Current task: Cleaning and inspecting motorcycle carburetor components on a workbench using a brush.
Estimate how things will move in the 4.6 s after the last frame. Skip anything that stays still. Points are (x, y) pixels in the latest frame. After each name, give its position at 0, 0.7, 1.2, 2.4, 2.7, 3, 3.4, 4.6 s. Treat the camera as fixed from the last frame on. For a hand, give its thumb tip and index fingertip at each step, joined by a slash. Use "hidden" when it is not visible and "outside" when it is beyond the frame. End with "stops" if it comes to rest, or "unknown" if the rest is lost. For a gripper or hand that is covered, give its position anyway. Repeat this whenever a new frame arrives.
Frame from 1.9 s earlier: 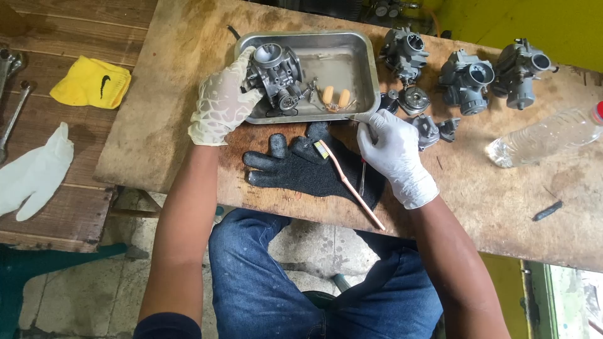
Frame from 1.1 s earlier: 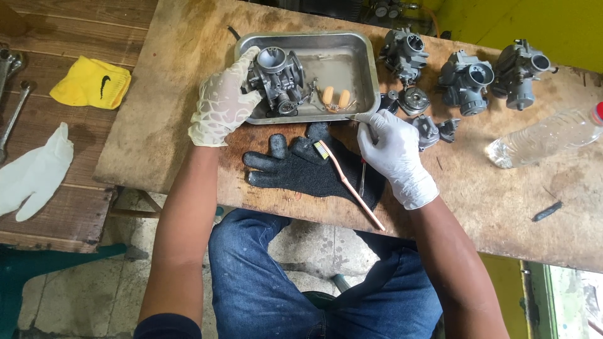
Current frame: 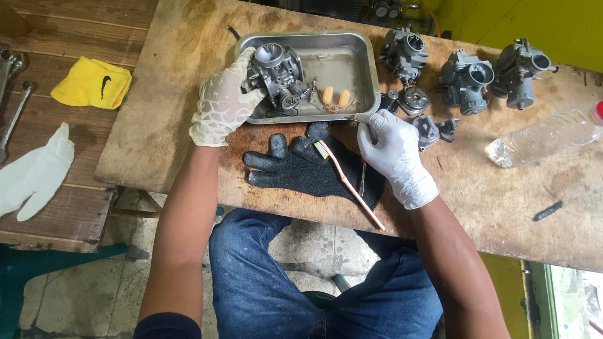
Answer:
grey metal carburetor body: (278, 75) (274, 70) (274, 70) (275, 70) (274, 69) (275, 69) (273, 70) (264, 66)
thin black rubber gasket ring: hidden (279, 112) hidden (362, 105) stops
left hand: (258, 92)/(250, 46) (263, 87)/(242, 52) (264, 87)/(242, 52) (264, 88)/(242, 52) (262, 90)/(247, 55) (260, 89)/(245, 55) (261, 92)/(246, 57) (270, 95)/(240, 78)
right hand: (364, 124)/(358, 118) (294, 125)/(292, 108) (301, 120)/(299, 117) (378, 98)/(376, 110) (378, 95)/(376, 93) (380, 96)/(382, 89) (389, 87)/(389, 82) (362, 126)/(360, 116)

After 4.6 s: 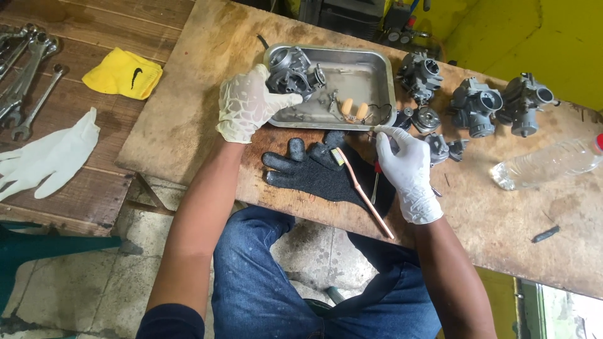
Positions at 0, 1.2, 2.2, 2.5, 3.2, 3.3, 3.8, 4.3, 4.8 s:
grey metal carburetor body: (292, 73) (292, 76) (307, 72) (310, 71) (312, 75) (318, 79) (318, 80) (317, 81) (313, 82)
left hand: (297, 100)/(269, 81) (276, 93)/(270, 79) (285, 87)/(283, 82) (286, 90)/(288, 79) (287, 85)/(301, 72) (295, 93)/(311, 76) (270, 87)/(310, 54) (296, 96)/(310, 58) (282, 82)/(297, 58)

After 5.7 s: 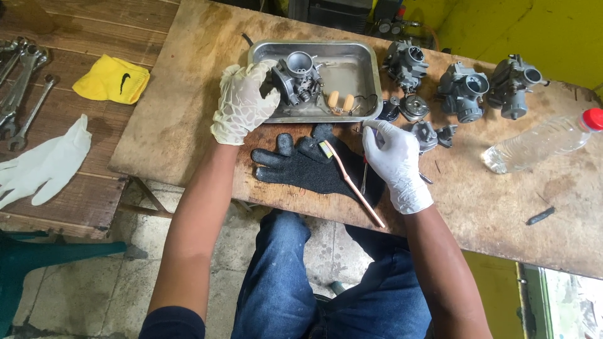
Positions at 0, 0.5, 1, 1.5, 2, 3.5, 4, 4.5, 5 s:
left hand: (276, 93)/(275, 63) (282, 95)/(292, 52) (270, 94)/(297, 53) (274, 96)/(286, 54) (269, 87)/(272, 33) (264, 84)/(259, 36) (268, 86)/(261, 38) (268, 86)/(259, 37) (269, 86)/(269, 51)

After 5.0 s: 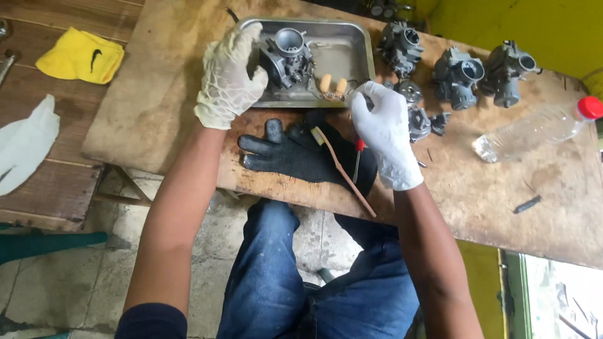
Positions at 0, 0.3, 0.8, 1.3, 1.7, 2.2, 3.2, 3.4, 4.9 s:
orange twin carburetor float: (333, 86) (333, 86) (333, 86) (329, 83) (333, 81) (333, 82) (333, 82) (333, 82) (334, 73)
thin black rubber gasket ring: (358, 90) (358, 90) (358, 90) (358, 90) (358, 90) (358, 90) (358, 90) (357, 87) (353, 46)
left hand: (257, 67)/(257, 27) (260, 72)/(266, 35) (260, 72)/(266, 35) (261, 72)/(266, 35) (261, 72)/(266, 36) (261, 73)/(266, 36) (260, 72)/(264, 36) (260, 72)/(265, 37) (264, 78)/(266, 43)
right hand: (358, 96)/(348, 105) (353, 94)/(347, 93) (352, 80)/(350, 87) (331, 76)/(337, 83) (354, 87)/(346, 87) (371, 89)/(364, 98) (371, 81)/(378, 86) (376, 82)/(378, 84) (344, 84)/(343, 68)

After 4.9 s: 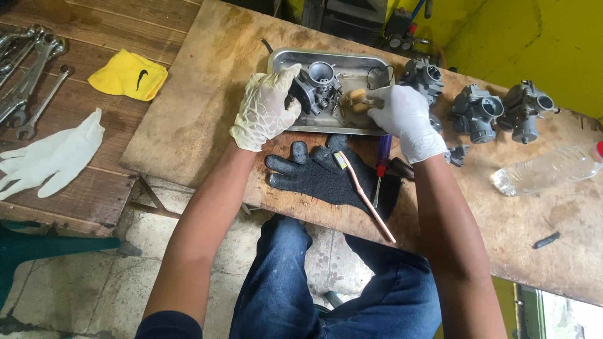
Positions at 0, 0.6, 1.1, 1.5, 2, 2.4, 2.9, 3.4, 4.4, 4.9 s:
orange twin carburetor float: (359, 101) (360, 99) (367, 92) (361, 96) (358, 106) (358, 106) (358, 104) (365, 86) stops
right hand: (368, 112)/(367, 96) (371, 110)/(370, 103) (358, 107)/(372, 105) (365, 103)/(368, 105) (379, 98)/(386, 103) (376, 109)/(378, 105) (364, 117)/(362, 106) (368, 100)/(369, 87) (395, 131)/(390, 121) (391, 134)/(388, 125)

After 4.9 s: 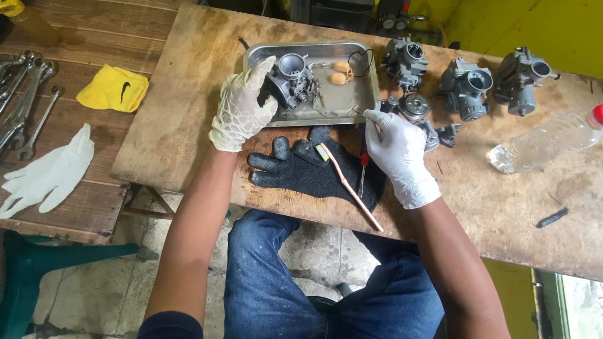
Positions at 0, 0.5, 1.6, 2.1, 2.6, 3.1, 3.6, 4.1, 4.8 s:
left hand: (267, 96)/(273, 57) (276, 99)/(282, 63) (275, 104)/(278, 82) (277, 106)/(279, 84) (280, 109)/(284, 84) (281, 109)/(285, 85) (286, 110)/(284, 81) (287, 110)/(290, 75) (293, 103)/(282, 66)

